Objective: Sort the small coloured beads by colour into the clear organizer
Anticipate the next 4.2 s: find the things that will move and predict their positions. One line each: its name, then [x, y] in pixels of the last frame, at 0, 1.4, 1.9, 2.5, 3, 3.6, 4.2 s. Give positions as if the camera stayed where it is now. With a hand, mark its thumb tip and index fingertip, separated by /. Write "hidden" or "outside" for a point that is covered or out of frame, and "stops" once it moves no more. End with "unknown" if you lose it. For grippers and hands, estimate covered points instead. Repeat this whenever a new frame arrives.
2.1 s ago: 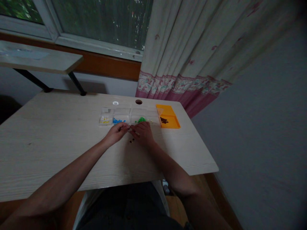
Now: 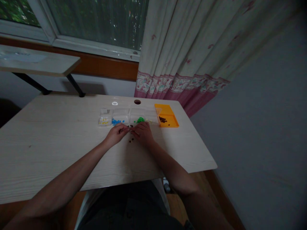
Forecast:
left hand: [129, 129]/[128, 132] [129, 133]/[133, 128] [128, 133]/[132, 130] [129, 132]/[130, 132] [128, 127]/[127, 130] [127, 128]/[129, 129] [129, 140]/[132, 138]
right hand: [131, 132]/[130, 130] [151, 119]/[149, 118] [150, 120]/[148, 119] [148, 120]/[146, 119] [129, 132]/[128, 129] [140, 124]/[139, 124] [153, 120]/[152, 117]

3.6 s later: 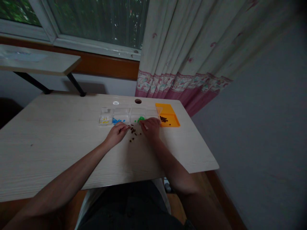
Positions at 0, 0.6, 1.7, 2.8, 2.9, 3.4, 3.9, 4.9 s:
dark brown bead: [130, 141] [130, 141] [129, 135] [129, 134] [129, 134] [129, 134] [129, 134] hidden
left hand: [127, 127]/[130, 129] [129, 139]/[132, 137] [133, 136]/[133, 133] [128, 127]/[128, 131] [127, 127]/[128, 128] [127, 133]/[130, 131] [129, 135]/[129, 133] [128, 127]/[128, 131]
right hand: [141, 123]/[140, 123] [154, 119]/[152, 116] [152, 119]/[150, 117] [131, 129]/[130, 129] [138, 125]/[137, 124] [153, 118]/[152, 115] [151, 118]/[150, 117] [130, 130]/[129, 129]

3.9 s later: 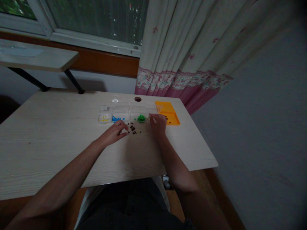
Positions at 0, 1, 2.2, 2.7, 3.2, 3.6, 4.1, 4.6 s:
left hand: [128, 133]/[129, 131] [127, 125]/[127, 129] [129, 132]/[130, 132] [127, 128]/[127, 130] [126, 126]/[125, 128] [125, 125]/[125, 128] [127, 128]/[126, 131] [127, 128]/[130, 128]
right hand: [151, 117]/[149, 115] [130, 129]/[129, 127] [140, 123]/[139, 122] [130, 134]/[129, 132] [129, 134]/[127, 133] [154, 116]/[154, 117] [129, 131]/[128, 129] [138, 124]/[137, 124]

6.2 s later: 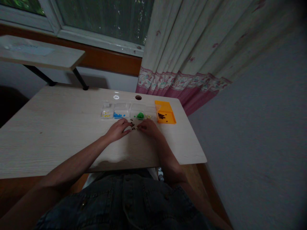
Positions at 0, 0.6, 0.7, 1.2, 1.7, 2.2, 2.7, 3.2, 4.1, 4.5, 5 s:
left hand: [131, 130]/[133, 126] [132, 130]/[133, 129] [131, 130]/[132, 129] [129, 124]/[128, 126] [129, 124]/[129, 127] [125, 123]/[126, 123] [126, 127]/[127, 124] [126, 126]/[126, 126] [125, 125]/[126, 125] [129, 127]/[133, 124] [130, 129]/[131, 127]
right hand: [138, 128]/[137, 128] [138, 128]/[136, 127] [138, 128]/[136, 129] [130, 127]/[130, 126] [130, 127]/[130, 126] [165, 117]/[164, 117] [149, 116]/[148, 115] [131, 128]/[129, 125] [133, 127]/[132, 126] [168, 115]/[166, 115] [150, 116]/[148, 116]

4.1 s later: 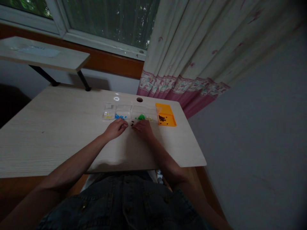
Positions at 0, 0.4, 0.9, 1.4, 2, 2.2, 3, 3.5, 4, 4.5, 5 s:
left hand: [127, 126]/[127, 126] [130, 129]/[134, 126] [131, 130]/[132, 129] [131, 130]/[132, 130] [129, 125]/[129, 127] [129, 125]/[128, 128] [129, 125]/[131, 123] [129, 127]/[132, 124] [130, 129]/[131, 128] stops
right hand: [134, 128]/[133, 128] [168, 118]/[167, 118] [151, 118]/[149, 118] [144, 121]/[142, 120] [131, 128]/[130, 125] [130, 128]/[130, 127] [165, 120]/[164, 120] [164, 117]/[163, 117] [136, 127]/[135, 127] [131, 129]/[131, 127] [132, 127]/[131, 127]

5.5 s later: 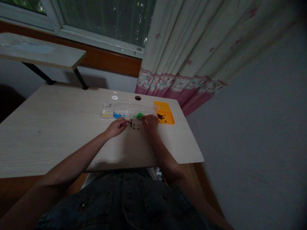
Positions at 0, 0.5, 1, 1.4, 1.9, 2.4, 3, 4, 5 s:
left hand: [128, 124]/[131, 122] [128, 127]/[133, 123] [129, 127]/[130, 126] [128, 125]/[127, 127] [127, 124]/[127, 125] [127, 124]/[127, 125] [128, 126]/[130, 123] [130, 129]/[128, 128] [128, 125]/[126, 123]
right hand: [143, 119]/[142, 119] [162, 117]/[163, 115] [142, 120]/[140, 118] [131, 128]/[130, 126] [129, 127]/[128, 126] [130, 126]/[129, 125] [164, 118]/[164, 118] [138, 121]/[138, 123] [127, 129]/[126, 126]

